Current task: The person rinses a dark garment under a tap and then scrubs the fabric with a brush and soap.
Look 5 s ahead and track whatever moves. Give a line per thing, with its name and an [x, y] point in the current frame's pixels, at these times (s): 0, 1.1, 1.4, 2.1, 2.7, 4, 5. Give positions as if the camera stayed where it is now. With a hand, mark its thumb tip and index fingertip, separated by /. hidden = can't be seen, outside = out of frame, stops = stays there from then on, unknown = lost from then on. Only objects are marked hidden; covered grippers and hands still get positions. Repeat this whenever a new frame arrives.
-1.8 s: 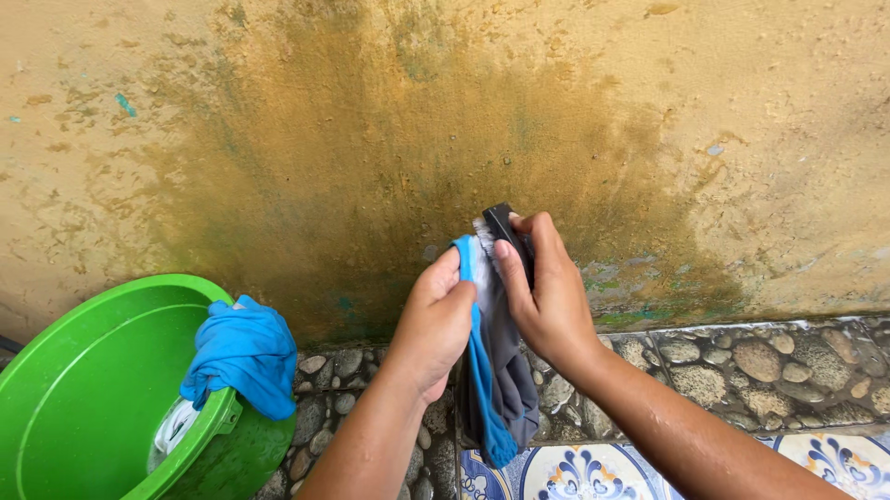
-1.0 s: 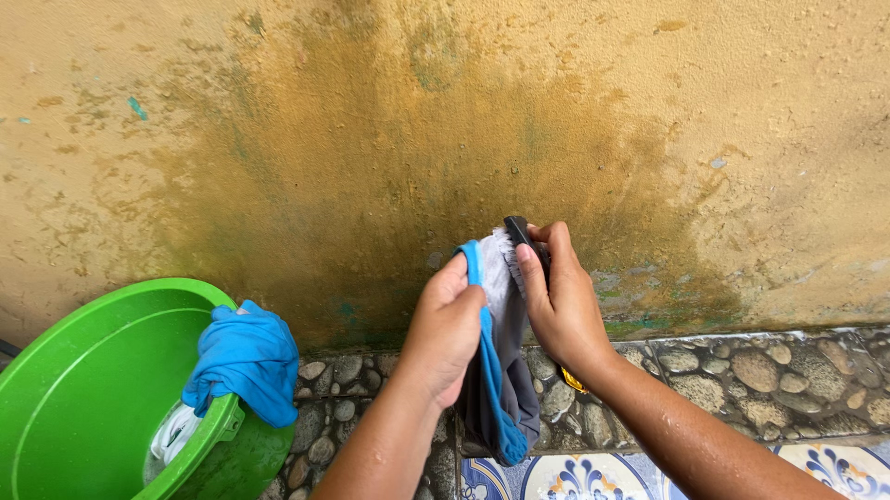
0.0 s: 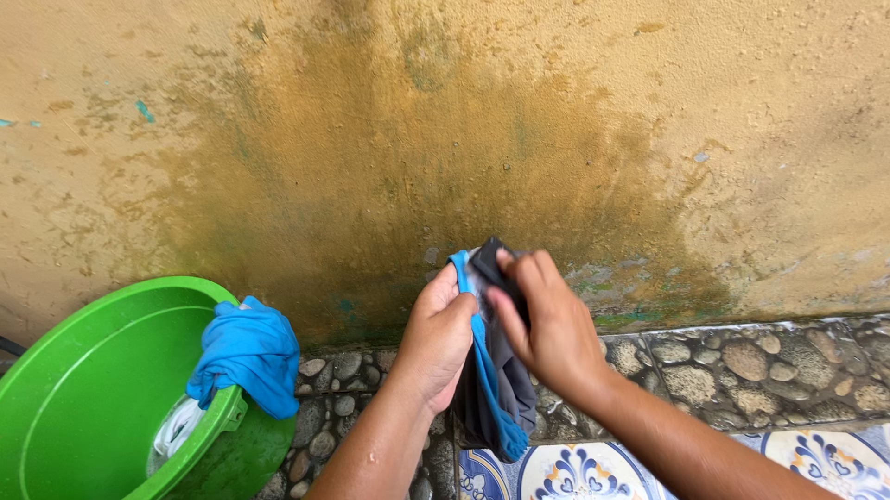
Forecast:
gray garment with blue trim: [496, 364] [492, 364] [489, 369] [491, 383] [498, 388] [501, 355] [505, 299]
black scrub brush with white bristles: [498, 272] [499, 276] [505, 268] [498, 289] [508, 289] [549, 267] [609, 219]
left hand: [480, 300]/[497, 263] [470, 299]/[485, 257] [472, 303]/[488, 263] [480, 298]/[497, 261] [495, 301]/[511, 272] [474, 305]/[489, 265] [488, 310]/[495, 294]
right hand: [491, 299]/[507, 267] [492, 294]/[514, 270] [492, 279]/[512, 260] [497, 298]/[517, 279] [508, 298]/[525, 277] [562, 247]/[550, 244] [580, 220]/[579, 211]

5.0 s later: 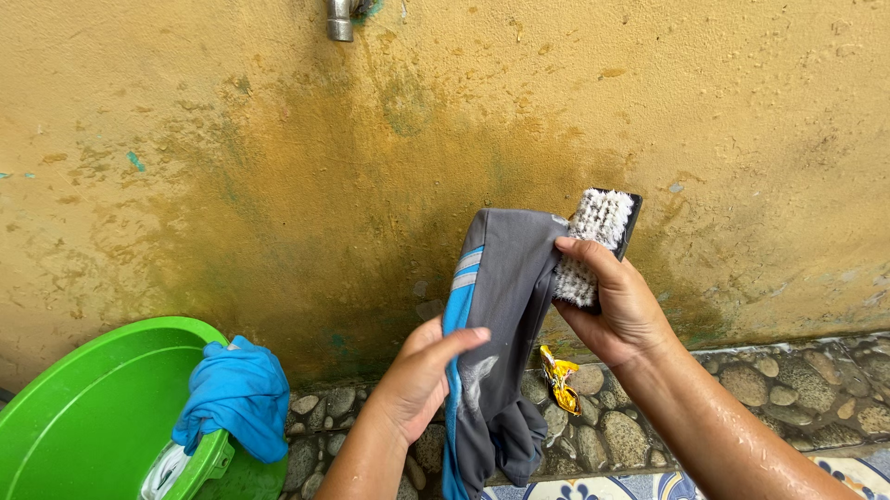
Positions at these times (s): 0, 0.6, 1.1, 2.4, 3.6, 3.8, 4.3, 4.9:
gray garment with blue trim: [498, 326] [511, 340] [485, 382] [509, 409] [500, 393] [499, 398] [506, 392] [510, 384]
black scrub brush with white bristles: [597, 244] [598, 246] [554, 338] [542, 287] [514, 302] [504, 312] [511, 302] [514, 293]
left hand: [480, 338]/[489, 320] [476, 338]/[491, 337] [437, 312]/[461, 304] [509, 358]/[520, 345] [492, 347]/[494, 331] [489, 351]/[490, 324] [494, 342]/[505, 307] [493, 334]/[506, 301]
right hand: [569, 246]/[568, 237] [574, 236]/[572, 232] [532, 348]/[520, 333] [530, 325]/[521, 285] [500, 305]/[510, 281] [495, 314]/[502, 287] [509, 309]/[516, 270] [500, 308]/[502, 272]

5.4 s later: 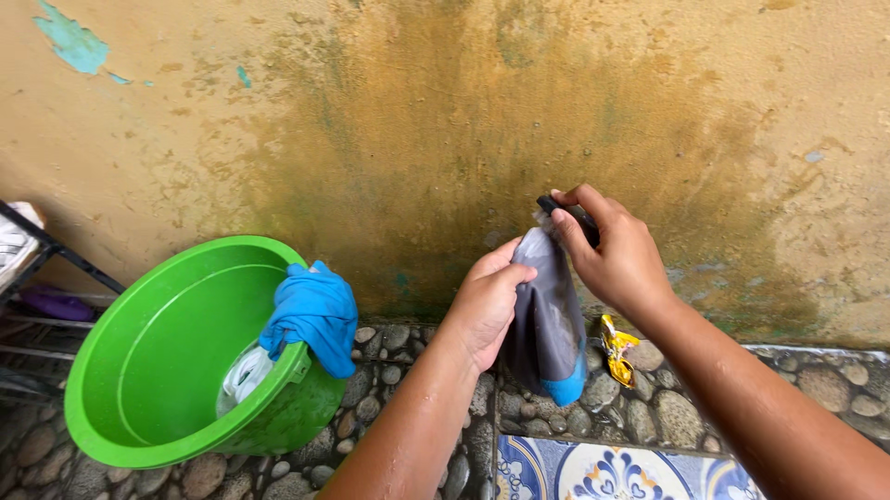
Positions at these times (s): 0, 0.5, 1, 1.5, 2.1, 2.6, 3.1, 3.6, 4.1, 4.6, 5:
gray garment with blue trim: [548, 317] [514, 324] [525, 335] [526, 339] [534, 336] [536, 334] [530, 351] [539, 368] [539, 368] [538, 372] [544, 361]
black scrub brush with white bristles: [566, 222] [537, 242] [555, 275] [553, 278] [562, 273] [566, 271] [553, 278] [557, 292] [558, 293] [560, 293] [566, 282]
left hand: [530, 272]/[549, 239] [514, 279]/[531, 255] [523, 302]/[541, 279] [524, 306]/[543, 287] [530, 300]/[548, 277] [528, 297]/[548, 268] [518, 306]/[540, 272] [535, 309]/[560, 285] [531, 317]/[553, 285] stops
right hand: [547, 223]/[551, 202] [522, 244]/[531, 223] [545, 276]/[554, 259] [544, 280]/[553, 264] [548, 280]/[561, 268] [552, 282]/[562, 261] [541, 297]/[546, 264] [546, 309]/[552, 273] [549, 307]/[552, 270] [551, 307]/[554, 272] [553, 289]/[562, 261]

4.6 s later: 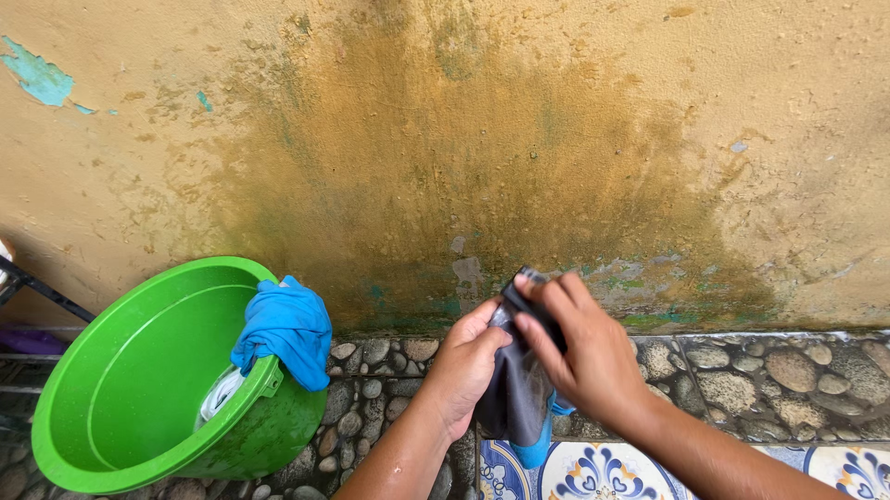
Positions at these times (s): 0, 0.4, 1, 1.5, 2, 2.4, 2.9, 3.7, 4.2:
gray garment with blue trim: [517, 389] [523, 377] [521, 377] [521, 351] [523, 346] [519, 347] [523, 350] [527, 358] [533, 364]
black scrub brush with white bristles: [531, 306] [536, 294] [535, 297] [540, 278] [541, 272] [536, 275] [529, 271] [538, 267] [549, 274]
left hand: [508, 332]/[528, 300] [509, 333]/[527, 297] [509, 321]/[528, 290] [507, 306]/[523, 272] [507, 299]/[525, 269] [505, 304]/[525, 273] [508, 304]/[528, 282] [515, 313]/[535, 285] [515, 317]/[539, 288]
right hand: [522, 321]/[523, 285] [524, 302]/[531, 274] [527, 310]/[529, 281] [531, 289]/[538, 265] [530, 285]/[536, 264] [528, 279]/[533, 256] [523, 277]/[525, 248] [532, 276]/[540, 256] [537, 280]/[545, 255]

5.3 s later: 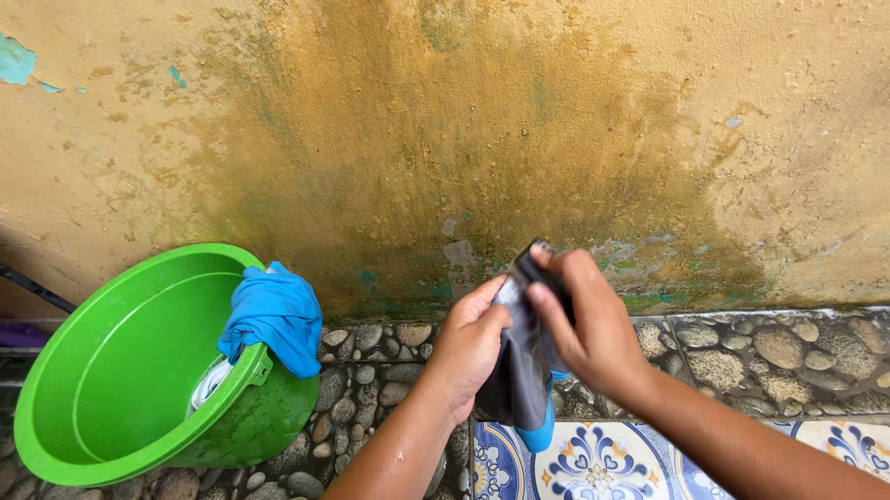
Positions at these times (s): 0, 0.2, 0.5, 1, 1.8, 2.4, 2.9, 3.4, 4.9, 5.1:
gray garment with blue trim: [520, 368] [525, 366] [523, 363] [525, 361] [522, 361] [503, 349] [511, 306] [499, 302] [503, 321] [506, 321]
black scrub brush with white bristles: [542, 281] [550, 280] [547, 276] [555, 278] [547, 278] [510, 263] [509, 209] [511, 223] [507, 246] [512, 238]
left hand: [508, 316]/[530, 282] [511, 317]/[533, 285] [507, 317]/[529, 282] [509, 314]/[529, 280] [506, 314]/[526, 279] [487, 281]/[509, 254] [475, 238]/[492, 205] [471, 259]/[487, 225] [484, 269]/[500, 250] [488, 274]/[501, 251]
right hand: [532, 296]/[540, 272] [535, 287]/[546, 266] [534, 289]/[543, 263] [540, 284]/[552, 270] [532, 290]/[545, 265] [506, 260]/[516, 230] [498, 203]/[505, 170] [503, 221]/[510, 200] [497, 250]/[506, 227] [501, 236]/[511, 218]

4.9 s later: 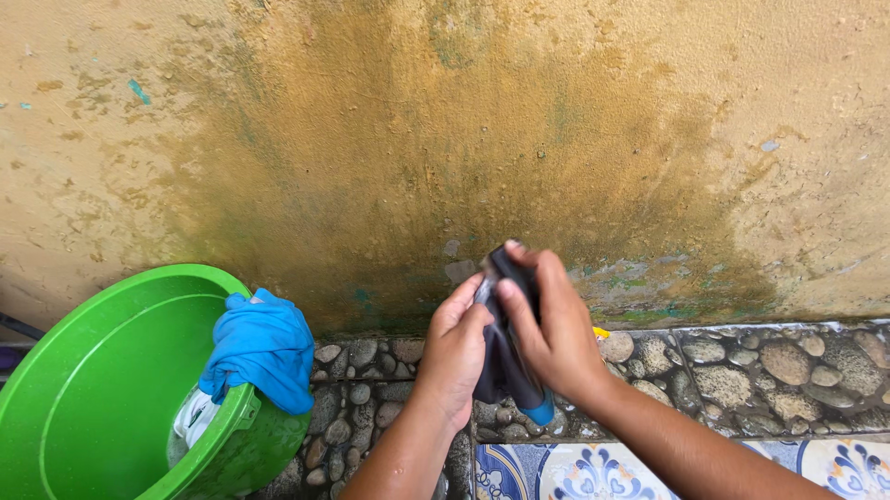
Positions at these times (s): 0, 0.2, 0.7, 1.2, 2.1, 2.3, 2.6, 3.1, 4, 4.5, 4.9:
gray garment with blue trim: [506, 361] [509, 360] [508, 362] [509, 373] [519, 376] [524, 383] [518, 367] [514, 371] [512, 386] [510, 379] [512, 374]
black scrub brush with white bristles: [512, 281] [517, 270] [517, 283] [507, 295] [530, 283] [532, 281] [531, 275] [528, 283] [521, 306] [524, 307] [522, 297]
left hand: [486, 302]/[502, 279] [489, 308]/[503, 279] [490, 316]/[503, 283] [486, 317]/[503, 286] [499, 326]/[514, 292] [511, 334]/[531, 301] [496, 327]/[511, 291] [494, 315]/[512, 295] [496, 332]/[513, 302] [494, 330]/[511, 293] [499, 322]/[514, 294]
right hand: [502, 287]/[511, 258] [505, 269]/[516, 246] [516, 280]/[520, 260] [510, 298]/[514, 272] [519, 287]/[529, 262] [522, 276]/[532, 257] [518, 279]/[526, 258] [510, 304]/[515, 264] [520, 308]/[526, 285] [521, 310]/[527, 287] [510, 314]/[518, 290]

